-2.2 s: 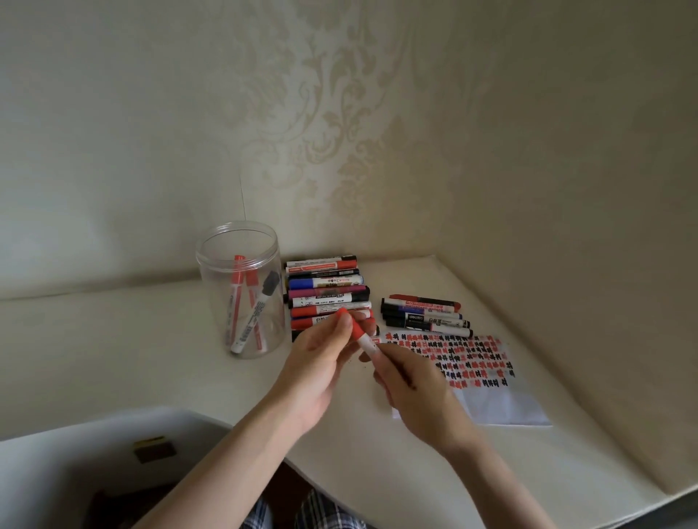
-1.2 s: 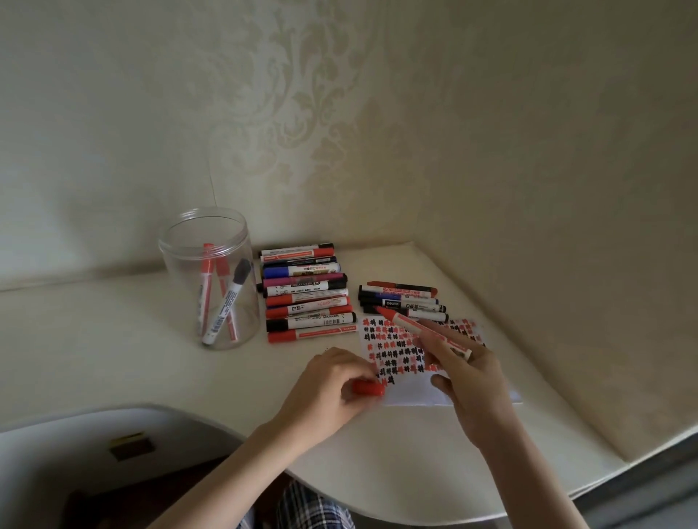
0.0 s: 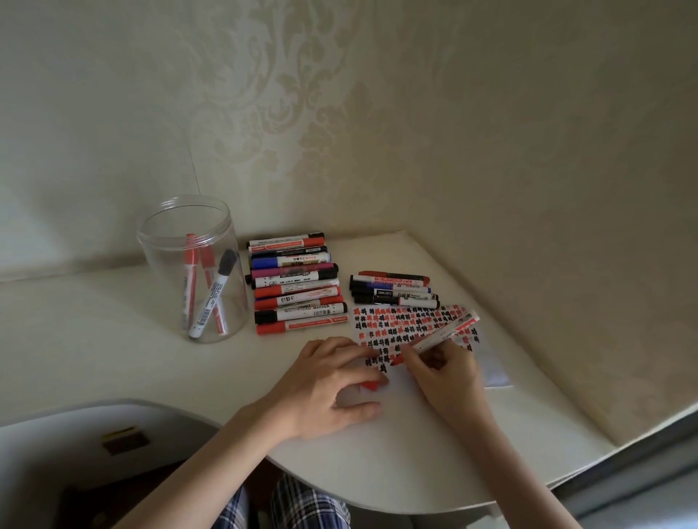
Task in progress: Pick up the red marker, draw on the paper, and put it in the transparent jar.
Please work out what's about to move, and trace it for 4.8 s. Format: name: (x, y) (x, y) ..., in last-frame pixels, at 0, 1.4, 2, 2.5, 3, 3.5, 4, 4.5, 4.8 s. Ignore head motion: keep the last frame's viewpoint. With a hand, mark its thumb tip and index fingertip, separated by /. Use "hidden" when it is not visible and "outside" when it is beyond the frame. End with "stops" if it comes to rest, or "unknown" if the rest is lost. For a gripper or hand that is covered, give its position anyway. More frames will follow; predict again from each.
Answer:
red-capped white marker: (435, 338) (432, 338) (465, 332) (389, 331) (357, 327) (310, 321) (209, 270) (191, 257) (189, 272)
left hand: (382, 403)/(388, 375) (371, 380)/(387, 374) (346, 349)/(352, 333) (316, 337)/(313, 327) (304, 335)/(299, 329) (254, 324)/(242, 303) (187, 264)/(146, 224) (177, 218)/(169, 195) (223, 214)/(229, 200)
right hand: (404, 346)/(410, 353) (402, 347)/(409, 358) (436, 320)/(425, 335) (364, 326)/(358, 337) (326, 328)/(323, 336) (314, 309)/(308, 321) (216, 326)/(226, 306) (303, 325)/(297, 315) (314, 324)/(312, 307)

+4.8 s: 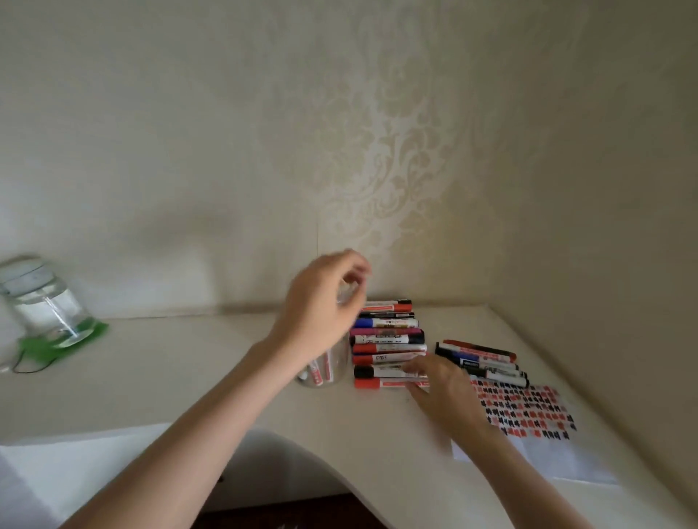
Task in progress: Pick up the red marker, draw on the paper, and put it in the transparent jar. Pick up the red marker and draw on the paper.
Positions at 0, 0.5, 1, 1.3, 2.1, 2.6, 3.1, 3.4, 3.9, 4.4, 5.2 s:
red-capped white marker: (313, 325) (307, 346) stops
red-capped white marker: (390, 383) (399, 395) (397, 398) (407, 375) (492, 405) (547, 410) (537, 419) (532, 420) (538, 420) (535, 420) (508, 407)
left hand: (360, 285)/(367, 276) (377, 391)/(386, 363) (378, 408)/(376, 395) (388, 385)/(385, 377) (463, 429)/(467, 406) (486, 445)/(471, 415) (482, 445)/(465, 416) (480, 445)/(463, 416) (480, 445)/(464, 417) (479, 445)/(463, 418) (432, 419)/(440, 403)
right hand: (406, 384)/(404, 368) (410, 386)/(415, 378) (405, 407)/(411, 391) (429, 363)/(432, 368) (483, 398)/(474, 413) (508, 408)/(510, 416) (502, 425)/(506, 428) (501, 427)/(503, 430) (504, 426)/(509, 432) (502, 427)/(506, 433) (487, 394)/(477, 406)

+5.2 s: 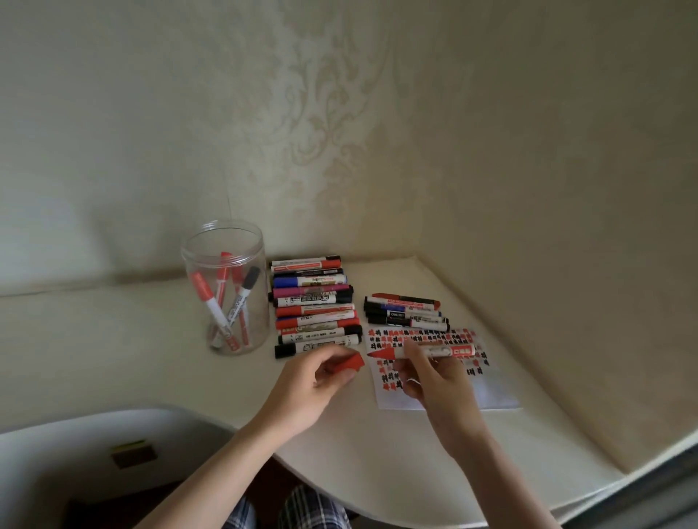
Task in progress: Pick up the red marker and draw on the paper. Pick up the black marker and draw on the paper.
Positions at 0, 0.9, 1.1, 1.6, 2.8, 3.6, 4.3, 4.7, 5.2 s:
red-capped white marker: (423, 352) (371, 345) (365, 344) (409, 307) (403, 306) stops
black-capped white marker: (316, 346) hidden hidden (325, 342) (370, 352) (396, 365) (458, 370) (435, 368) (430, 373)
left hand: (353, 373)/(360, 356) (338, 352)/(346, 340) (331, 346)/(339, 340) (320, 360)/(325, 337) (354, 357)/(355, 344) (376, 382)/(375, 380) (389, 394)/(381, 360) (366, 411)/(359, 375) (366, 406)/(360, 375)
right hand: (405, 342)/(394, 355) (384, 336)/(377, 351) (384, 339)/(394, 318) (416, 308)/(418, 301) (375, 337)/(370, 359) (380, 357)/(381, 392) (443, 355)/(435, 371) (408, 359)/(404, 365) (396, 378)/(407, 398)

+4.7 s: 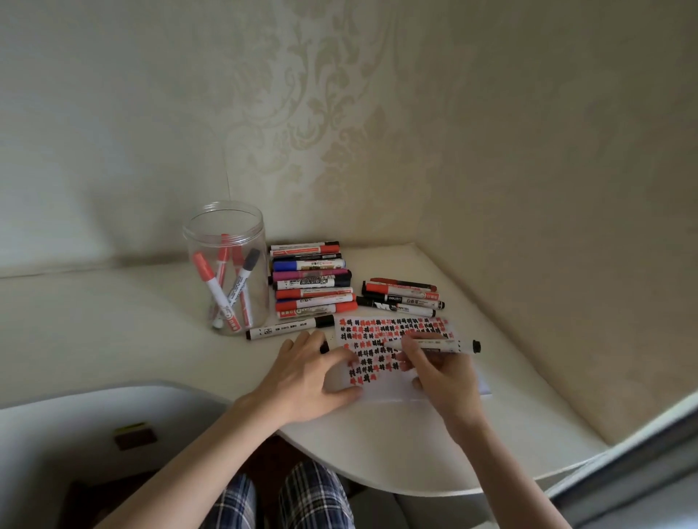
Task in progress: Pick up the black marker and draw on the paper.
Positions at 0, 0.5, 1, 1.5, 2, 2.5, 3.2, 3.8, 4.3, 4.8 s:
black-capped white marker: (432, 346) (427, 352) (425, 352) (422, 352) (431, 349) (406, 336) (377, 334) (360, 327) (406, 294) (404, 297)
black-capped white marker: (290, 327) (290, 327) (290, 327) (290, 327) (290, 327) (290, 327) (290, 327) (297, 325) (303, 324) (337, 313)
left hand: (365, 387)/(358, 355) (365, 383)/(358, 355) (365, 384)/(359, 354) (366, 385)/(359, 356) (351, 365)/(348, 335) (333, 357)/(344, 336) (344, 354)/(344, 343) (325, 329)/(331, 321) (292, 342)/(301, 316) (335, 323)/(334, 315)
right hand: (405, 338)/(402, 344) (394, 357)/(405, 376) (395, 357)/(408, 380) (391, 358)/(404, 382) (397, 354)/(400, 363) (381, 334)/(376, 348) (356, 333)/(354, 355) (374, 337)/(378, 313) (409, 295)/(407, 286) (362, 331)/(356, 299)

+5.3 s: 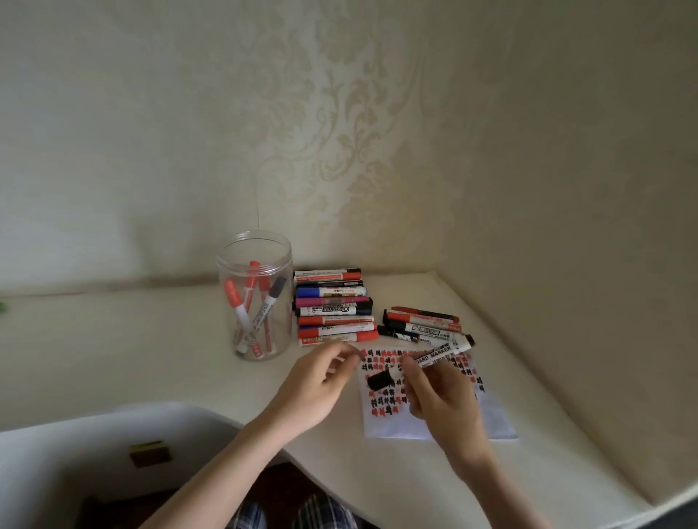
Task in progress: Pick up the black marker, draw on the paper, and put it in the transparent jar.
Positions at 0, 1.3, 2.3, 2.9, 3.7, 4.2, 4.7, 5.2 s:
black-capped white marker: (421, 362) (463, 382) (446, 390) (449, 391) (413, 367) (386, 363) (370, 342) (288, 320)
left hand: (357, 359)/(363, 358) (396, 425)/(390, 390) (395, 422)/(387, 391) (396, 424)/(390, 392) (346, 386)/(352, 369) (345, 376)/(347, 363) (331, 357)/(333, 343) (271, 310)/(251, 288)
right hand: (408, 360)/(410, 387) (421, 389)/(424, 395) (410, 399)/(416, 405) (415, 394)/(421, 406) (389, 360)/(382, 377) (362, 357)/(358, 385) (362, 329)/(361, 356) (309, 359)/(314, 352)

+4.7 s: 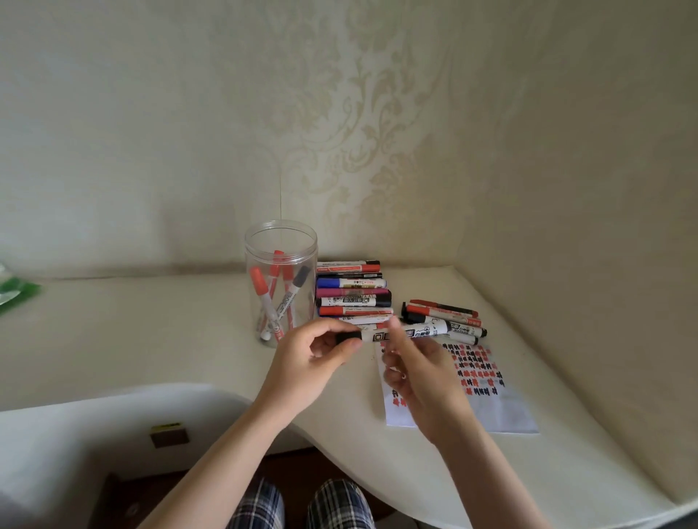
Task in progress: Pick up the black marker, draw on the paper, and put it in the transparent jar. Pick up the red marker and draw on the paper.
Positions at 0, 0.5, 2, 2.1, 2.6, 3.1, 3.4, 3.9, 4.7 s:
black-capped white marker: (394, 332) (315, 306) (282, 300) stops
red-capped white marker: (357, 320) hidden (388, 288) (430, 291) (448, 350) (422, 368) (427, 354) (445, 357) (483, 374)
left hand: (356, 345)/(359, 330) (301, 296)/(283, 274) (333, 343)/(338, 337) (341, 349)/(345, 342) (421, 363)/(420, 357) (405, 366)/(405, 333) (400, 365)/(400, 352) (423, 367)/(429, 365) (424, 413)/(419, 381)
right hand: (389, 318)/(386, 344) (336, 345)/(341, 339) (392, 300)/(396, 295) (426, 302)/(423, 307) (428, 352)/(421, 357) (413, 363)/(413, 365) (420, 346)/(413, 367) (428, 349)/(437, 391) (453, 369)/(451, 374)

